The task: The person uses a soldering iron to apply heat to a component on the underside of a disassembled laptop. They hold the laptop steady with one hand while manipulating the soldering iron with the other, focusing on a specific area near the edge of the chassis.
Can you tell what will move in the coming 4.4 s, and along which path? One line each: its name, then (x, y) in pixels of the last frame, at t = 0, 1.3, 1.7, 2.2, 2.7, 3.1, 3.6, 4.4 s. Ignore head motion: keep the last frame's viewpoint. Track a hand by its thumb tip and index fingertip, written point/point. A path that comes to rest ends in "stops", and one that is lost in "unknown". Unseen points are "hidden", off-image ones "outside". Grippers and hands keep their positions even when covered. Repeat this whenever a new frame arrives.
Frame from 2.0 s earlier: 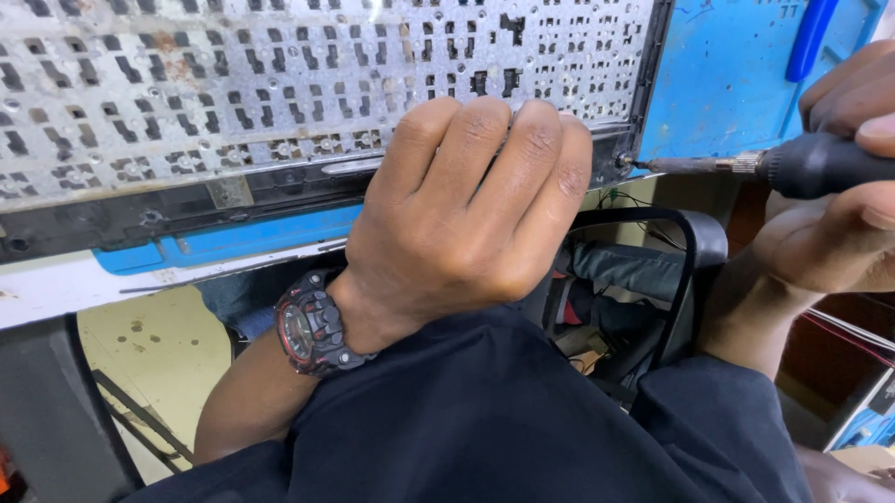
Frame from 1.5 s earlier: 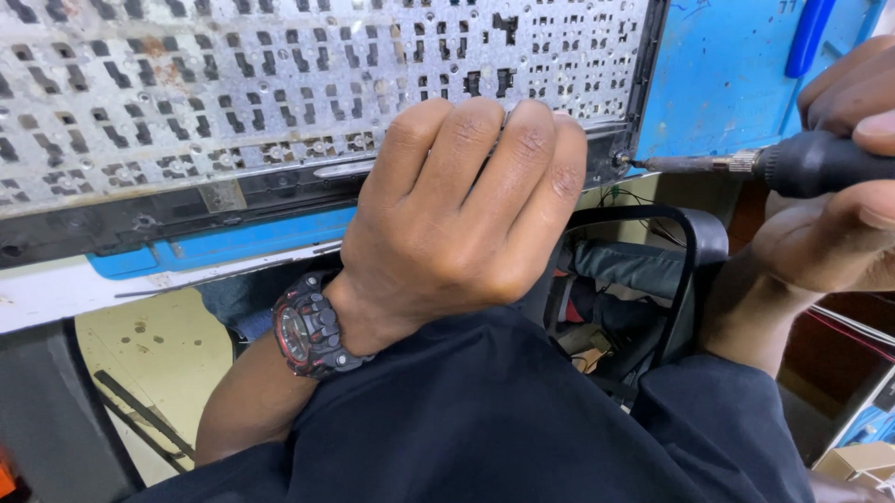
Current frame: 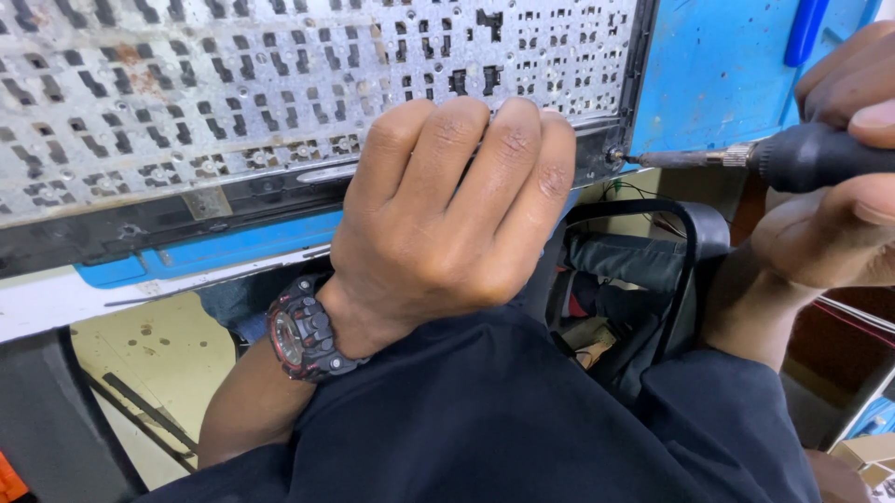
blue and black soldering iron: (834, 158) (830, 155) (833, 157) (836, 156) (836, 155) (839, 147) (841, 146) (854, 155)
left hand: (566, 127)/(555, 119) (552, 125)/(546, 126) (565, 133)/(549, 125) (553, 127)/(547, 128) (554, 126)/(543, 128) (556, 122)/(543, 130) (550, 124)/(541, 131) (537, 125)/(516, 158)
right hand: (875, 218)/(844, 134) (876, 213)/(837, 133) (869, 215)/(836, 129) (870, 215)/(835, 130) (871, 209)/(834, 128) (886, 191)/(848, 116) (886, 184)/(850, 116) (892, 188)/(860, 137)

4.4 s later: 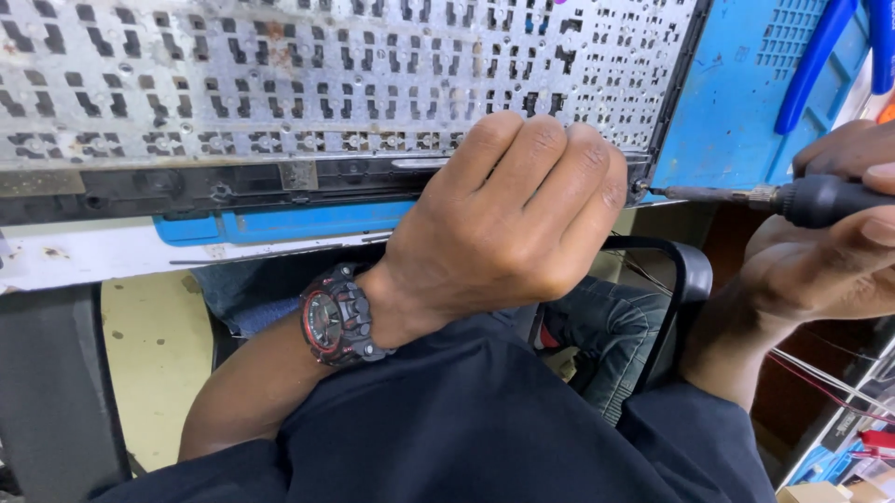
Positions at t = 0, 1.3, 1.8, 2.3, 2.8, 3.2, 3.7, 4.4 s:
blue and black soldering iron: (853, 201) (890, 212) (870, 222) (860, 226) (859, 232) (837, 236) (828, 235) (817, 241)
metal tweezers: (515, 170) (624, 207) (646, 199) (653, 202) (678, 209) (666, 243) (817, 113) (704, 281)
left hand: (620, 139)/(586, 167) (681, 188)/(657, 199) (685, 190)/(667, 188) (688, 185)/(673, 191) (726, 185)/(691, 206) (684, 225)/(696, 234) (773, 162)/(759, 249) (757, 266)/(693, 286)
right hand: (885, 229)/(856, 188) (817, 219)/(830, 175) (796, 226)/(819, 205) (784, 238)/(801, 223) (810, 250)/(787, 219) (808, 256)/(797, 217) (804, 250)/(800, 219) (802, 264)/(802, 246)

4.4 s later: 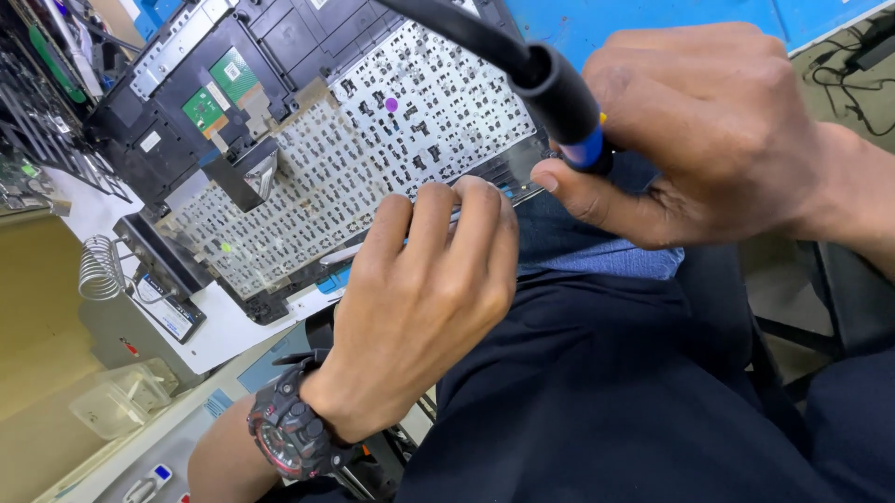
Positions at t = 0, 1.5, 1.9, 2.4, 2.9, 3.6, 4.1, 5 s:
blue and black soldering iron: (580, 142) (575, 159) (571, 134) (520, 173) (521, 203) (517, 216) (636, 58) (728, 17)
metal tweezers: (403, 235) (413, 228) (373, 209) (381, 233) (404, 225) (407, 230) (340, 207) (424, 180)
left hand: (484, 200)/(469, 230) (497, 199)/(481, 247) (401, 188)/(421, 186) (413, 225)/(416, 209) (424, 226)/(434, 212) (431, 234)/(439, 212) (338, 207)/(344, 199) (434, 173)/(461, 163)
right hand: (544, 177)/(593, 147) (539, 187)/(570, 147) (541, 164)/(600, 133) (548, 188)/(518, 163) (526, 212)/(511, 192) (524, 213)/(510, 194) (609, 140)/(574, 44) outside/(698, 3)

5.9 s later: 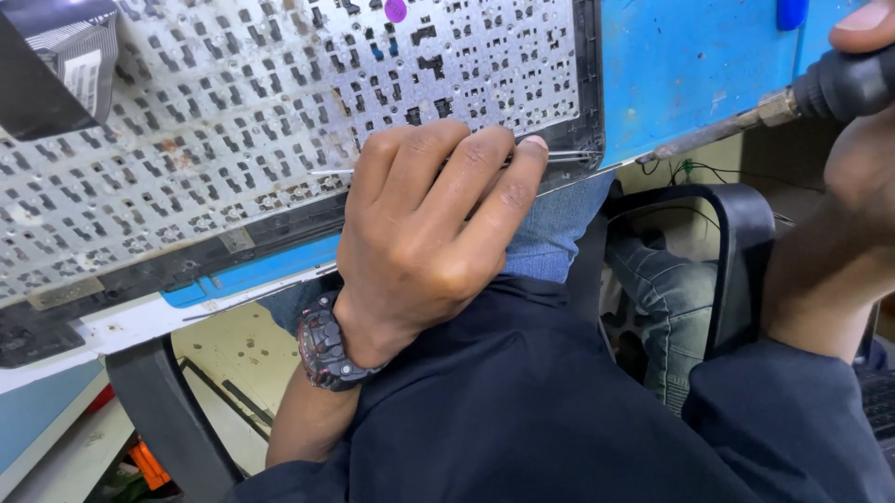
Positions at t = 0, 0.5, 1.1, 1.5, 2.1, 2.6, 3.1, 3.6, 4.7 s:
blue and black soldering iron: (860, 78) (858, 84) (864, 94) (857, 119) (856, 125) (859, 138) (849, 146) (846, 150) (852, 145)
metal tweezers: (459, 163) (456, 158) (453, 157) (449, 159) (453, 155) (451, 160) (442, 159) stops
left hand: (537, 155)/(541, 147) (541, 155)/(545, 142) (542, 157)/(540, 141) (523, 140)/(518, 152) (527, 135)/(519, 151) (524, 138)/(517, 154) (519, 136)/(509, 158) (521, 141)/(513, 156) (511, 134)/(502, 163)
right hand: outside/(846, 43) outside/(807, 53) outside/(780, 80) (890, 147)/(757, 91) (885, 135)/outside (851, 167)/outside (845, 189)/outside (844, 180)/outside (845, 185)/outside

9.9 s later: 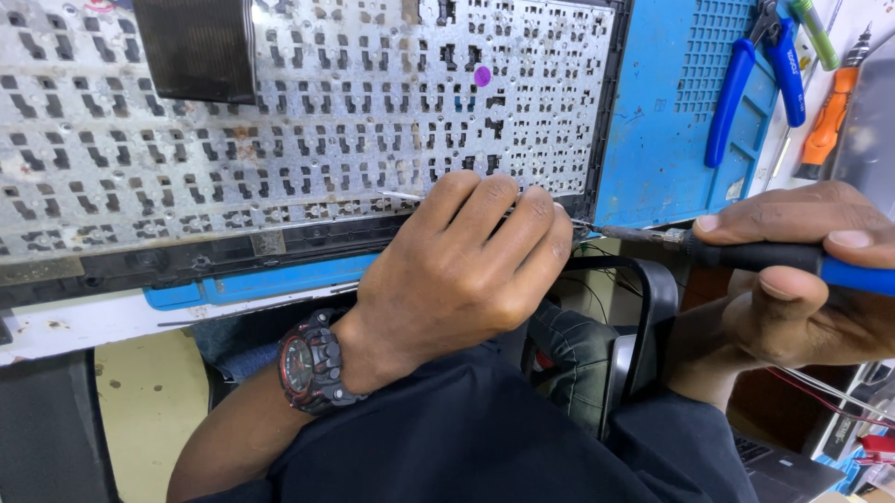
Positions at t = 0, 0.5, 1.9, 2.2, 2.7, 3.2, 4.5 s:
left hand: (562, 204)/(542, 221) (561, 204)/(544, 217) (555, 203)/(540, 223) (560, 204)/(541, 221) (559, 204)/(542, 221) (557, 203)/(537, 223) (543, 191)/(530, 217)
right hand: (782, 281)/(830, 246) (784, 281)/(830, 244) (786, 281)/(826, 245) (786, 279)/(827, 241) (784, 282)/(828, 242) (783, 282)/(827, 242) (796, 278)/(825, 225)

